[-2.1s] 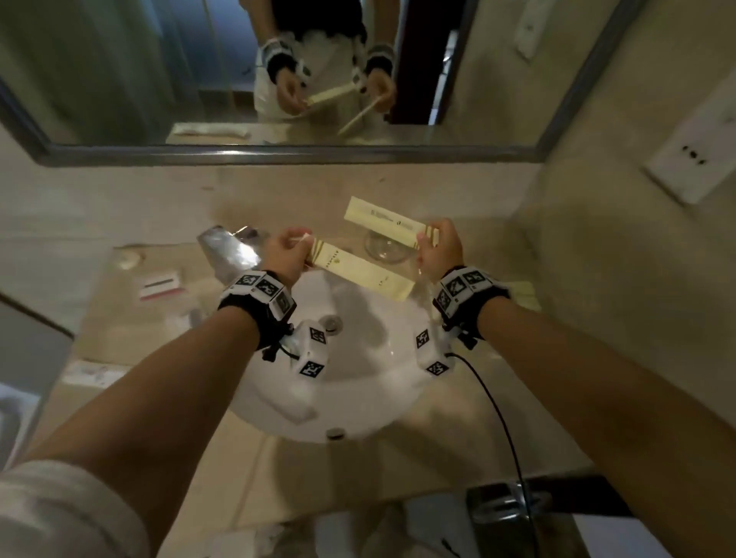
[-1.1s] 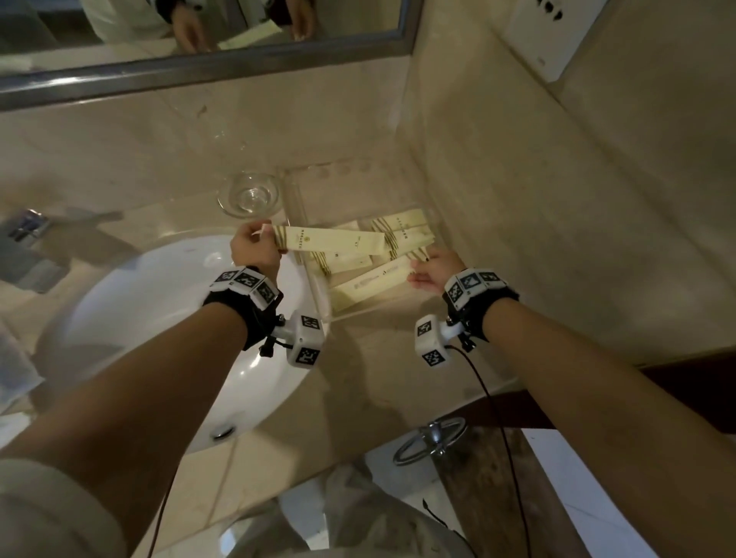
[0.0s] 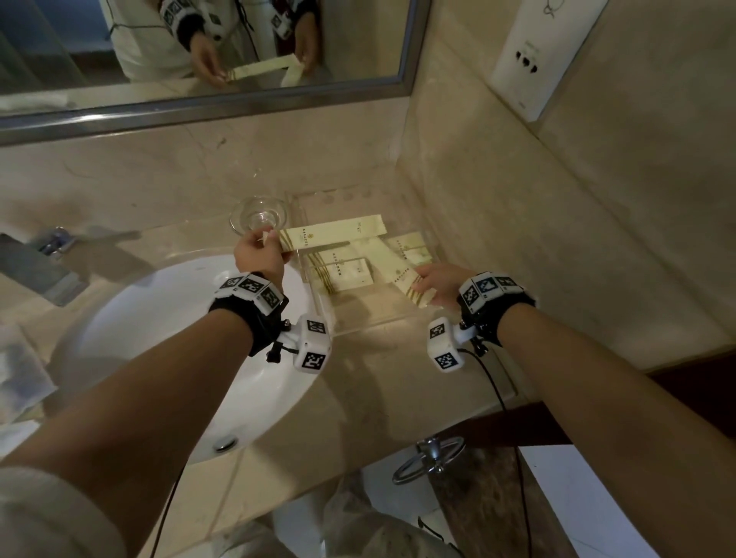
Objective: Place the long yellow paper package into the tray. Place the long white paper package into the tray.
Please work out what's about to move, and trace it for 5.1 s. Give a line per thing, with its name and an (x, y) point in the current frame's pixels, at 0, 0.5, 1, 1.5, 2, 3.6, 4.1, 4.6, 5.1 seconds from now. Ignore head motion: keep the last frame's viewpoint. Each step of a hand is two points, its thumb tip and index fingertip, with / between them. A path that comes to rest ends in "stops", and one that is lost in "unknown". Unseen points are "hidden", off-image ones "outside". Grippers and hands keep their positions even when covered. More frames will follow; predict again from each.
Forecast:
long yellow paper package: (332, 232) (324, 210) (325, 215) (315, 219) (315, 227) (374, 297) (367, 295) stops
long yellow paper package: (391, 267) (407, 234) (404, 259) (387, 292) (371, 292) hidden hidden hidden hidden
left hand: (271, 233)/(271, 229) (281, 249)/(297, 237) (281, 245)/(299, 240) (270, 251)/(287, 245) (270, 254)/(284, 249) (319, 289)/(328, 288) (270, 264)/(277, 265) outside outside
right hand: (416, 291)/(403, 284) (399, 282)/(387, 276) (394, 272)/(394, 274) (386, 296)/(383, 298) (363, 294)/(363, 300) unknown

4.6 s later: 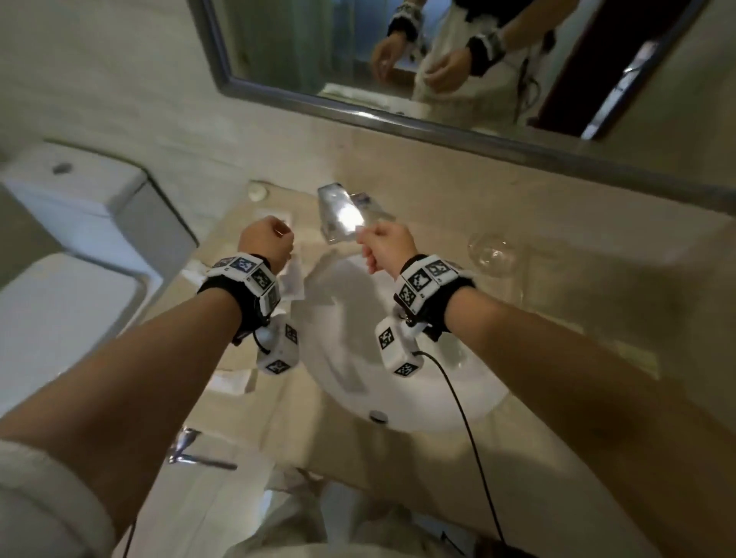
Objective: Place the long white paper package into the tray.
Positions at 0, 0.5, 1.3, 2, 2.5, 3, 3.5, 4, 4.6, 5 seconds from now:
long white paper package: (198, 274) (198, 274) (257, 263) (482, 256) (576, 349) (590, 395) (575, 404) stops
long white paper package: (227, 381) (227, 381) (227, 381) (227, 381) (227, 381) (227, 381) (227, 381) (227, 381) (227, 381) (178, 376)
left hand: (288, 233)/(291, 236) (176, 317)/(166, 306) (221, 251)/(220, 265) (491, 248)/(496, 247) (591, 354)/(578, 348) (555, 387)/(551, 369) (545, 379)/(544, 378) (503, 299)/(508, 286) (191, 308)/(189, 298) (152, 369)/(152, 365)
right hand: (358, 234)/(359, 244) (240, 293)/(248, 291) (254, 273)/(261, 266) (520, 260)/(513, 266) (634, 348)/(640, 345) (670, 422)/(666, 427) (647, 422)/(648, 422) (556, 304)/(552, 310) (245, 312)/(252, 318) (205, 397)/(207, 369)

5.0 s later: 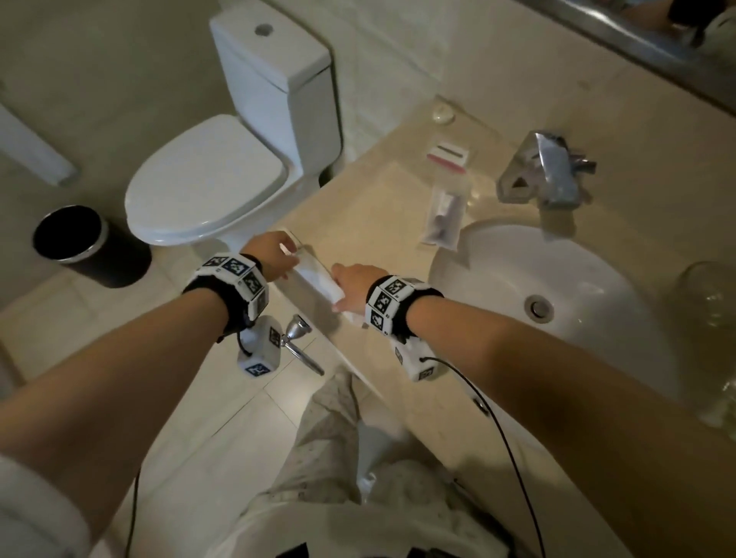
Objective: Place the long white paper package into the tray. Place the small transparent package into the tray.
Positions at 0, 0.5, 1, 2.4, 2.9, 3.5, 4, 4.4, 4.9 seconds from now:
long white paper package: (319, 276) (383, 206) (597, 218) outside (712, 499) (695, 492) (682, 484) (682, 484) hidden
left hand: (296, 259)/(296, 254) (370, 207)/(364, 224) (591, 215)/(592, 194) (720, 441)/(723, 443) (698, 447)/(699, 448) (703, 453)/(703, 453) (719, 456)/(716, 458) outside (487, 186)/(481, 197)
right hand: (333, 306)/(340, 280) (394, 247)/(395, 238) (611, 224)/(602, 236) unknown

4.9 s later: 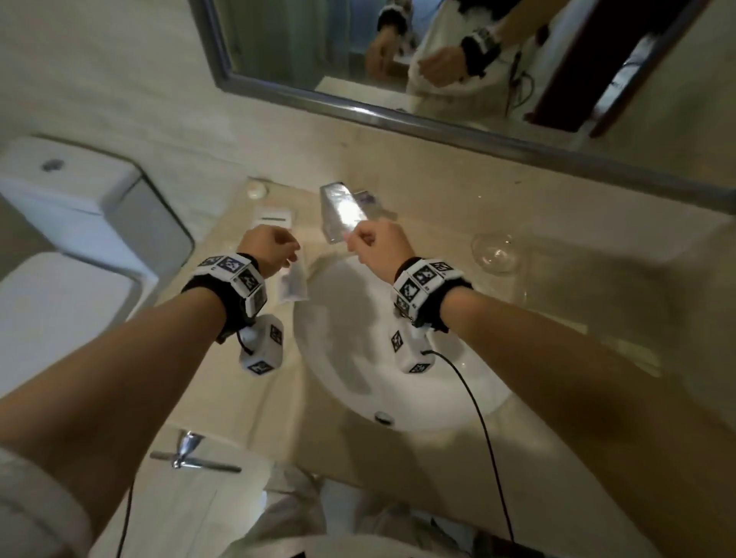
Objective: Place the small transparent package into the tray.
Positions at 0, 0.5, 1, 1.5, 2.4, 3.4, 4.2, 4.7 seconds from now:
small transparent package with red stripe: (274, 219) (274, 219) (270, 219) (260, 221) (236, 235) (528, 244) (606, 372) (578, 364)
translucent package with razor and small tube: (293, 280) (293, 280) hidden hidden (287, 253) (575, 272) (641, 374) (604, 358)
left hand: (294, 244)/(296, 253) (219, 251)/(222, 251) (201, 236)/(210, 238) (203, 237)/(210, 238) (224, 226)/(217, 229) (496, 231)/(503, 234) (557, 353)/(552, 349) (541, 348)/(536, 341)
right hand: (346, 234)/(354, 252) (276, 235)/(285, 237) (274, 219)/(298, 217) (268, 228)/(274, 225) (288, 270)/(304, 253) (554, 252)/(557, 275) (617, 372)/(625, 379) (587, 358)/(590, 357)

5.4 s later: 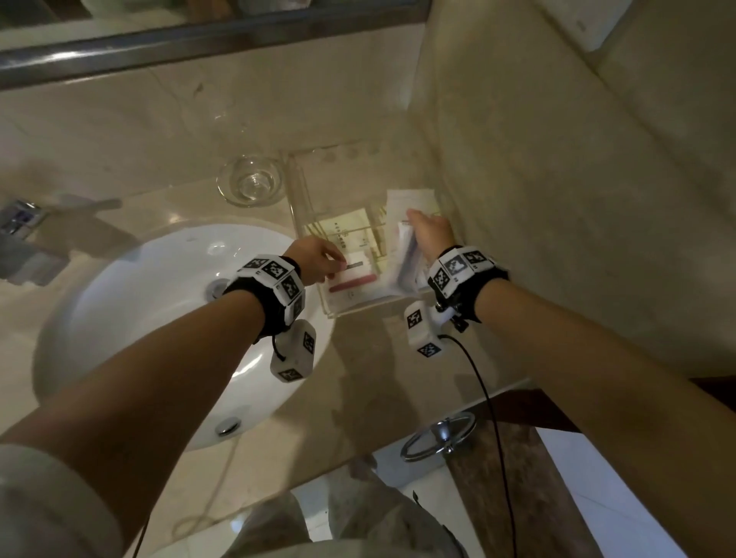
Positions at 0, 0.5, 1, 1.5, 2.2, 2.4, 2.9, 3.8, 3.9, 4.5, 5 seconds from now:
translucent package with razor and small tube: (407, 239) (422, 236) (420, 257) (428, 235) (425, 259) (428, 260) (422, 244) (427, 241) (427, 242) (420, 249) (414, 252)
left hand: (344, 262)/(343, 264) (412, 265)/(406, 251) (396, 290)/(400, 268) (384, 269)/(393, 248) (390, 238)/(400, 201) (382, 225)/(385, 206) (400, 189)/(401, 225) (376, 242)/(391, 226) (375, 244)/(389, 228) (382, 253)/(380, 241) (379, 255)/(372, 244)
right hand: (407, 213)/(403, 229) (439, 213)/(431, 219) (444, 234)/(443, 231) (462, 221)/(455, 217) (416, 256)/(410, 259) (420, 262)/(417, 260) (431, 261)/(440, 246) (454, 243)/(452, 240) (460, 248)/(454, 235) (453, 245)/(453, 238) (448, 246)/(444, 245)

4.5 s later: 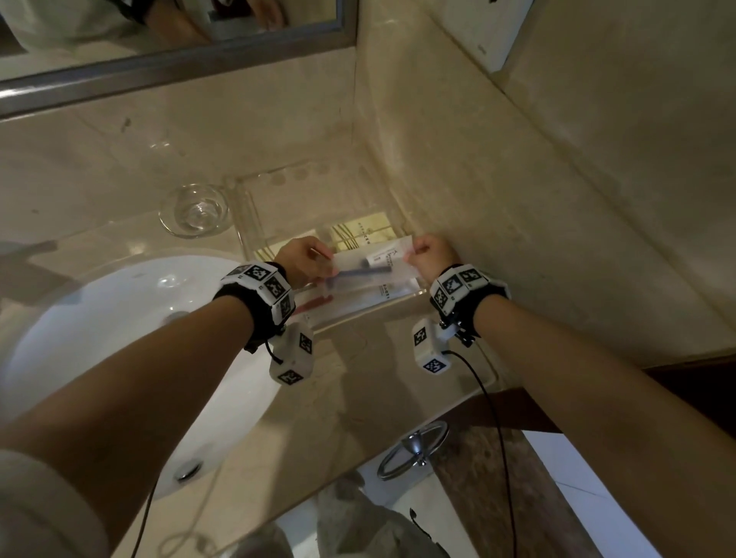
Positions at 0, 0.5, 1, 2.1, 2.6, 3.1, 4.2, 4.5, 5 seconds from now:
translucent package with razor and small tube: (368, 267) (364, 270) (360, 274) (353, 271) (343, 276) (350, 280) stops
left hand: (335, 272)/(331, 260) (334, 274)/(326, 263) (329, 276)/(319, 264) (296, 315)/(300, 275) (299, 290)/(295, 270) (264, 268)/(275, 254) (292, 253)/(300, 250) (341, 263)/(346, 258) (358, 260)/(360, 258)
right hand: (406, 257)/(406, 251) (402, 259)/(397, 258) (381, 261)/(396, 245) (382, 269)/(371, 250) (375, 261)/(357, 250) (336, 270)/(314, 257) (358, 245)/(337, 247) (383, 247)/(372, 254) (381, 251)/(367, 253)

